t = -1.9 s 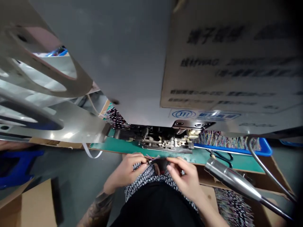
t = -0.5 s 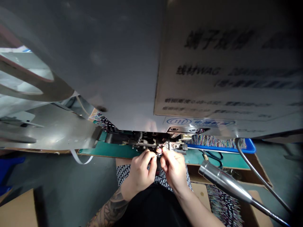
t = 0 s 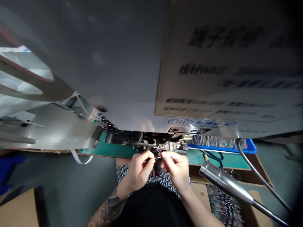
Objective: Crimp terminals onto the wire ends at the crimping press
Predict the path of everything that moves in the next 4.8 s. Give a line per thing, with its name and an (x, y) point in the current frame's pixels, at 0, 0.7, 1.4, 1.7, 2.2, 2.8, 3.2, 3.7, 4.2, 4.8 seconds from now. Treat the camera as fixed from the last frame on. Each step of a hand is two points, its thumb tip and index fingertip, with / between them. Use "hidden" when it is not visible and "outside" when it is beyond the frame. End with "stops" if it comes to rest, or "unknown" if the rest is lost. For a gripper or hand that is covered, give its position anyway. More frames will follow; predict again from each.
left hand: (155, 158)/(154, 167) (153, 157)/(157, 160) (153, 158)/(156, 161) (153, 156)/(157, 160) (153, 158)/(156, 161) (155, 157)/(154, 165) (153, 156)/(155, 162) (154, 160)/(154, 168) (157, 156)/(157, 164) (158, 165)/(157, 170)
right hand: (162, 151)/(160, 161) (164, 147)/(163, 161) (165, 150)/(165, 160) (164, 147)/(165, 162) (161, 150)/(162, 162) (164, 150)/(164, 161) (163, 146)/(163, 161) (161, 153)/(161, 162) (164, 148)/(166, 160) (163, 157)/(163, 160)

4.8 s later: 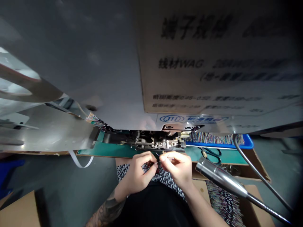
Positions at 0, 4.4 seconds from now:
left hand: (157, 163)/(156, 168) (124, 161)/(122, 163)
right hand: (161, 155)/(161, 159) (173, 166)/(171, 165)

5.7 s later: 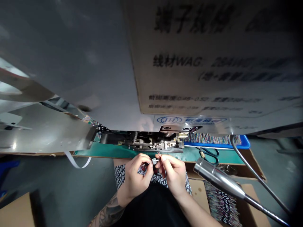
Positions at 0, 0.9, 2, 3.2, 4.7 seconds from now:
short black multi-wire cable: (153, 161) (155, 166) (154, 155) stops
left hand: (150, 163)/(152, 165) (155, 170)/(156, 174) (150, 158)/(155, 158) (150, 157)/(152, 160) (150, 158)/(152, 162)
right hand: (162, 155)/(155, 157) (161, 156)/(159, 163) (158, 146)/(159, 164) (160, 146)/(161, 162) (159, 146)/(161, 162)

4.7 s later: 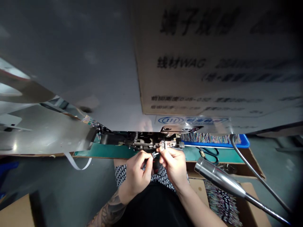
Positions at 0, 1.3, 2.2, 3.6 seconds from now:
short black multi-wire cable: (154, 154) (154, 155) (154, 154) (143, 162)
left hand: (150, 158)/(152, 162) (150, 158)/(154, 159) (154, 155)/(153, 162) (143, 161)/(145, 163)
right hand: (159, 146)/(161, 161) (159, 147)/(160, 161) (160, 146)/(162, 162) (156, 162)/(153, 168)

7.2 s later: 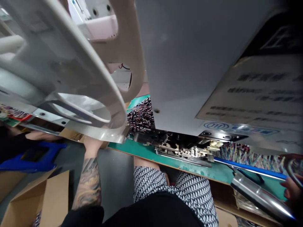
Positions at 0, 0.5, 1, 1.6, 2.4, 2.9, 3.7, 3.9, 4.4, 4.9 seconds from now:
short black multi-wire cable: hidden hidden (133, 151) (175, 171) (179, 162) (179, 159) (179, 162) (180, 161) (179, 158) (178, 161)

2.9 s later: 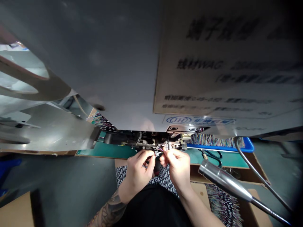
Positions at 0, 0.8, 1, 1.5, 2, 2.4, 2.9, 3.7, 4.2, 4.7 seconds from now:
short black multi-wire cable: (157, 153) (157, 157) (157, 155) (156, 153) (156, 156) (155, 159) (156, 155) (155, 160) (156, 154) (157, 154)
left hand: (152, 155)/(155, 156) (151, 159)/(154, 160) (153, 156)/(157, 157) (151, 154)/(156, 155) (150, 159)/(154, 159) (153, 160)/(154, 164) (151, 156)/(154, 160) (151, 159)/(153, 164) (151, 156)/(154, 158) (151, 155)/(154, 157)
right hand: (163, 146)/(161, 159) (164, 153)/(164, 159) (166, 150)/(165, 157) (163, 147)/(163, 157) (158, 155)/(158, 164) (162, 153)/(162, 160) (164, 146)/(163, 161) (160, 155)/(164, 170) (162, 146)/(164, 164) (162, 146)/(165, 163)

